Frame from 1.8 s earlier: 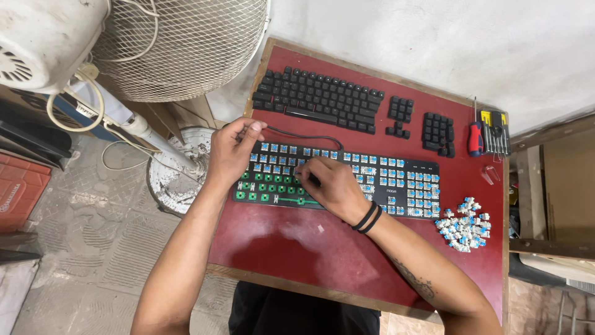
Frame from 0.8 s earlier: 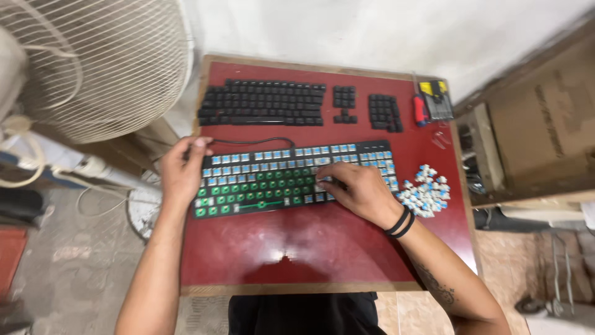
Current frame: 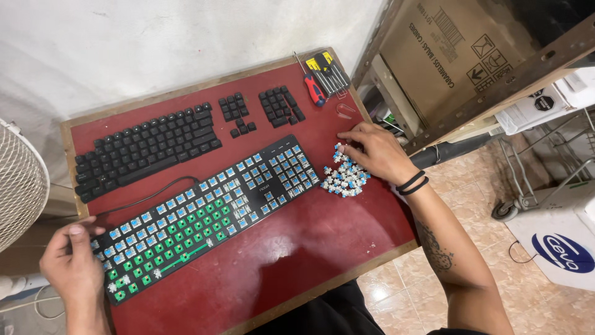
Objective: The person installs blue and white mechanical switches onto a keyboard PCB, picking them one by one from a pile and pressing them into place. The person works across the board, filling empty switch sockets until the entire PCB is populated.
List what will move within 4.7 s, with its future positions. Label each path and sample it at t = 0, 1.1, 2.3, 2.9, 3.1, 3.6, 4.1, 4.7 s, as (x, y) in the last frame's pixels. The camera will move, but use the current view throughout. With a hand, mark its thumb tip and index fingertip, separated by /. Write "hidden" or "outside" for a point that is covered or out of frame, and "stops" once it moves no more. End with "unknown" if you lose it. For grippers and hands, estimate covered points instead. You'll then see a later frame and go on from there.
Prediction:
blue and white switch: (340, 148) (307, 158) (160, 233) (164, 232) (167, 230) stops
left hand: (76, 222)/(91, 223) (76, 223)/(91, 223) (64, 230)/(81, 224) (68, 230)/(83, 223) (69, 229)/(82, 223) (73, 228)/(87, 221) (77, 222)/(92, 225) (76, 222)/(93, 227)
right hand: (340, 149)/(340, 136) (313, 157)/(304, 154) (161, 237)/(152, 236) (165, 231)/(163, 230) (167, 230)/(161, 227) (221, 209)/(211, 205) (358, 141)/(350, 141) (354, 149)/(341, 144)

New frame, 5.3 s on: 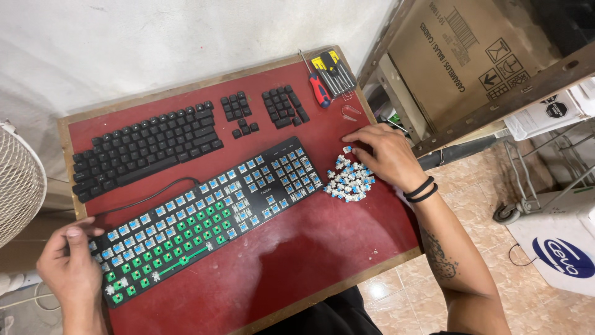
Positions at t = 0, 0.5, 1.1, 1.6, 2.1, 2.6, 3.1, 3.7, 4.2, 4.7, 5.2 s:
blue and white switch: (348, 149) (343, 145) (219, 204) (170, 226) stops
blue and white switch: hidden hidden (354, 155) (354, 155) (354, 155) (354, 155) (359, 155) (365, 154) (354, 151) (313, 169) (211, 215)
left hand: (74, 222)/(90, 223) (74, 222)/(91, 221) (75, 226)/(87, 217) (65, 228)/(78, 220) (66, 227)/(79, 219) (65, 227)/(79, 218) (75, 223)/(89, 218) stops
right hand: (357, 149)/(346, 141) (345, 150)/(340, 140) (227, 206)/(217, 205) (168, 233)/(158, 228) (164, 232)/(160, 225) (171, 231)/(155, 226) (326, 167)/(317, 157) (367, 156)/(365, 144) (357, 156)/(354, 149) (314, 173)/(318, 169) (215, 213)/(209, 212)

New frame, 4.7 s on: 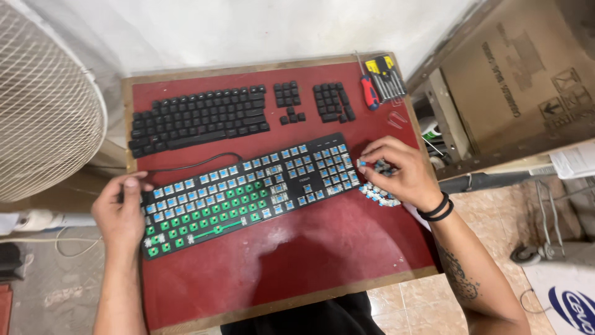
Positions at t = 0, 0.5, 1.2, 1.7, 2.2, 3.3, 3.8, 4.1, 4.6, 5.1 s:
blue and white switch: (362, 164) (262, 188) (218, 194) (215, 194) (217, 192) (220, 192) stops
right hand: (361, 168)/(366, 165) (263, 188)/(257, 186) (213, 200)/(218, 199) (205, 198)/(217, 199) (212, 193)/(215, 190) (228, 191)/(211, 187) (245, 209)/(228, 197) (331, 174)/(323, 168) (387, 164)/(383, 152) (377, 168)/(385, 154)

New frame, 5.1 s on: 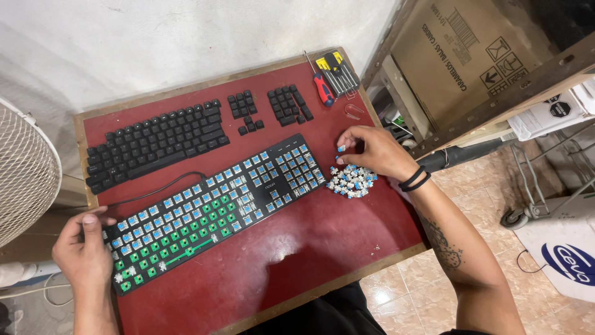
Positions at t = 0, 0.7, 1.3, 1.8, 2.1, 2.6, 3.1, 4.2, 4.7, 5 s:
blue and white switch: (341, 148) (285, 169) (187, 214) (187, 214) (190, 212) stops
blue and white switch: hidden hidden hidden hidden hidden hidden (348, 156) (301, 172) (220, 204) (202, 207)
left hand: (90, 210)/(102, 209) (89, 213)/(103, 210) (81, 216)/(95, 211) (80, 217)/(95, 212) (83, 216)/(97, 211) (84, 217)/(98, 209) (89, 211)/(102, 210) (90, 214)/(102, 211) (83, 216)/(98, 211) (79, 218)/(95, 212)
right hand: (337, 164)/(343, 149) (292, 172)/(283, 168) (194, 215)/(190, 214) (190, 215)/(192, 213) (194, 212)/(195, 210) (269, 162)/(261, 150) (346, 156)/(345, 148) (301, 179)/(300, 170) (223, 205)/(220, 204) (201, 211)/(204, 208)

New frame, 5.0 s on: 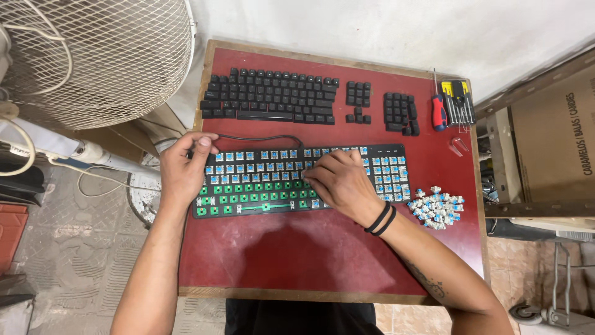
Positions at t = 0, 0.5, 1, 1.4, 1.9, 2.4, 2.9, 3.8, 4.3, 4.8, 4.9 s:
blue and white switch: hidden hidden hidden (445, 191) (459, 186) (414, 188) (370, 185) (313, 176) stops
right hand: (307, 178)/(307, 177) (311, 180)/(309, 173) (444, 174)/(441, 163) (446, 191)/(450, 182) (466, 182)/(446, 180) (419, 188)/(412, 184) (369, 191)/(365, 180) (316, 178)/(313, 172) (317, 177)/(318, 177) stops

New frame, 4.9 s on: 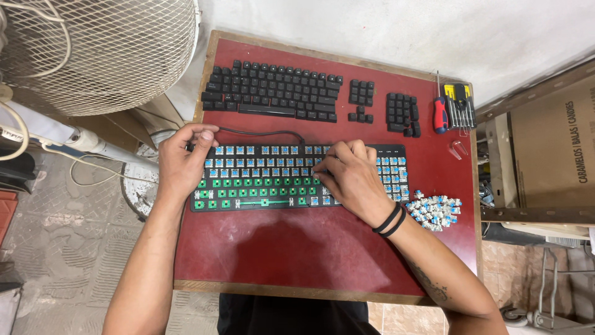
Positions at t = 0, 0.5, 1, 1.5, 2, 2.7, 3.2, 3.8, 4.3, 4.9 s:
blue and white switch: hidden hidden hidden (477, 209) (476, 212) (434, 209) (369, 199) (305, 205) (303, 202) (313, 204)
right hand: (319, 175)/(320, 171) (319, 174)/(321, 170) (466, 174)/(463, 165) (478, 209)/(474, 197) (469, 213)/(475, 208) (438, 214)/(433, 199) (371, 200)/(368, 194) (305, 207)/(304, 201) (303, 205)/(307, 201) (450, 197)/(441, 190)

